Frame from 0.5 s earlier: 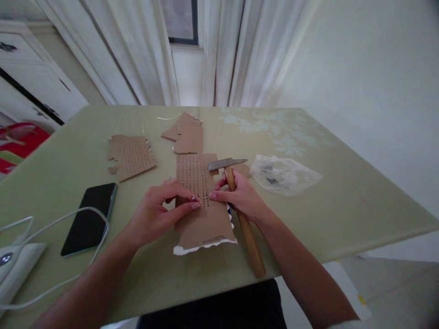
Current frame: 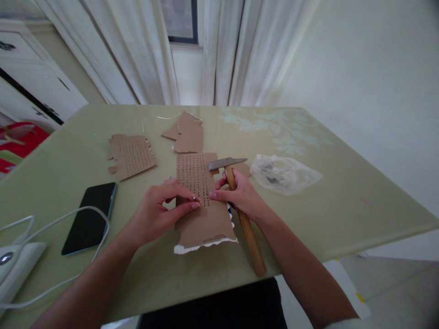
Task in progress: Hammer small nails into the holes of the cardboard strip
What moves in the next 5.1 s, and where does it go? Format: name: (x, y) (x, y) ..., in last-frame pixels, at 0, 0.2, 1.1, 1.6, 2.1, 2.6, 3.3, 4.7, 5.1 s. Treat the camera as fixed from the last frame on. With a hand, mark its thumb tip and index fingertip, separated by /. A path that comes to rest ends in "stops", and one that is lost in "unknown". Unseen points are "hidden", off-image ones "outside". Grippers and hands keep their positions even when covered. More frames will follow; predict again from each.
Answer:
wooden-handled hammer: (242, 214) (243, 213) (260, 195) (259, 196) (266, 229) (247, 218) (252, 224) stops
small metal nail: hidden hidden hidden hidden (156, 190) (164, 187) (171, 184) (202, 197) (203, 199)
left hand: (198, 203)/(196, 204) (200, 204)/(198, 205) (203, 206)/(202, 205) (208, 217)/(205, 205) (209, 223)/(209, 197) (197, 199)/(197, 179) (166, 186)/(164, 190) (198, 200)/(201, 201) (200, 202)/(202, 201)
right hand: (208, 196)/(221, 184) (208, 194)/(220, 184) (220, 189)/(233, 202) (220, 190)/(225, 195) (215, 203)/(221, 207) (229, 173)/(237, 174) (234, 173)/(243, 182) stops

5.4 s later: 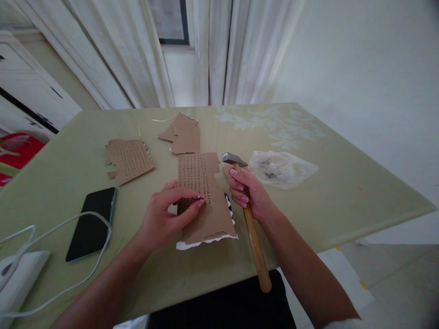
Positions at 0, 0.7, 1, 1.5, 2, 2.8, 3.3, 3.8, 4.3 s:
wooden-handled hammer: (249, 218) (249, 218) (249, 219) (256, 193) (264, 197) (264, 198) (260, 208) (254, 211) (250, 214)
small metal nail: (202, 196) (202, 197) (202, 199) (205, 200) (203, 203) (204, 205) hidden hidden hidden
left hand: (199, 200)/(203, 200) (198, 201)/(202, 201) (200, 201)/(203, 203) (206, 203)/(209, 204) (206, 201)/(208, 201) (209, 204)/(210, 202) (215, 215)/(210, 192) (208, 206)/(205, 187) (169, 183)/(167, 183)
right hand: (229, 171)/(239, 180) (229, 170)/(239, 180) (230, 170)/(238, 180) (225, 185)/(230, 194) (225, 186)/(230, 192) (224, 187)/(227, 192) (220, 195)/(223, 199) (240, 149)/(238, 161) (240, 158)/(241, 166)

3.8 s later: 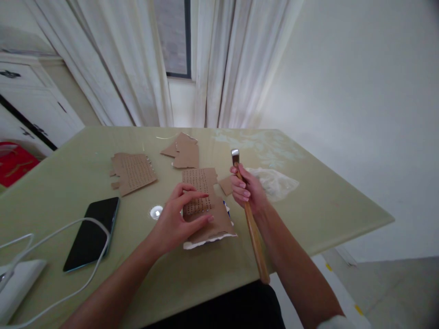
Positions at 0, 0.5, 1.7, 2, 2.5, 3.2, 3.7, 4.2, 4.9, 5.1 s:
wooden-handled hammer: (249, 215) (245, 223) (243, 216) (243, 217) (243, 217) (243, 217) (243, 217) (243, 218) (260, 207) (261, 195)
small metal nail: hidden hidden (182, 188) (202, 205) (209, 205) (209, 206) (210, 205) (211, 206) (214, 203) (213, 203)
left hand: (209, 212)/(206, 196) (172, 193)/(169, 194) (181, 188)/(180, 186) (198, 202)/(198, 202) (207, 204)/(206, 205) (207, 206)/(207, 206) (208, 206)/(208, 206) (209, 207)/(209, 208) (212, 208)/(213, 209) (212, 207)/(213, 209)
right hand: (237, 164)/(235, 174) (235, 172)/(236, 179) (237, 172)/(238, 179) (236, 172)/(237, 179) (236, 172)/(237, 179) (237, 171)/(238, 178) (237, 171)/(238, 178) (236, 171)/(236, 178) (230, 193)/(232, 197) (232, 188)/(235, 190)

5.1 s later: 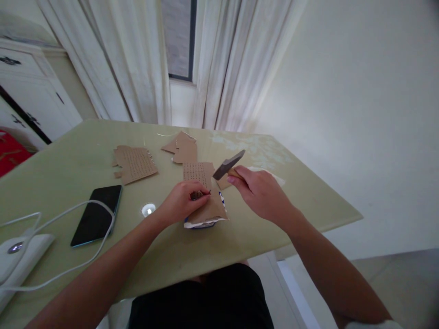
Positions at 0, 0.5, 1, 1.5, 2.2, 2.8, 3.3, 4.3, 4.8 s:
wooden-handled hammer: (251, 186) (252, 187) (247, 200) (251, 201) (244, 209) (243, 207) (241, 209) (241, 212) (242, 215)
left hand: (209, 196)/(209, 199) (209, 197)/(210, 200) (209, 197)/(210, 201) (210, 197)/(210, 200) (210, 197)/(209, 199) (209, 195)/(209, 196) (209, 195)/(208, 197) (206, 190)/(206, 191) (206, 189)/(206, 190)
right hand: (227, 179)/(230, 182) (228, 179)/(229, 180) (225, 186)/(227, 187) (226, 180)/(230, 186) (222, 184)/(225, 186) (219, 186)/(226, 189) (219, 188)/(225, 189) (218, 195)/(224, 188) (219, 197)/(225, 189)

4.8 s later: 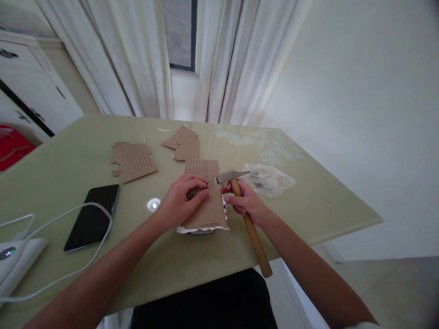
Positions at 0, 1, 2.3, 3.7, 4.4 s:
wooden-handled hammer: (248, 219) (244, 220) (260, 204) (255, 198) (249, 207)
small metal nail: (207, 187) (209, 194) (208, 199) (209, 202) hidden
left hand: (208, 190)/(208, 191) (209, 197)/(210, 199) (208, 202)/(209, 205) (216, 219)/(213, 194) (212, 215)/(213, 187)
right hand: (222, 199)/(229, 190) (217, 198)/(227, 190) (218, 194)/(222, 198) (223, 191)/(222, 189) (214, 197)/(216, 198)

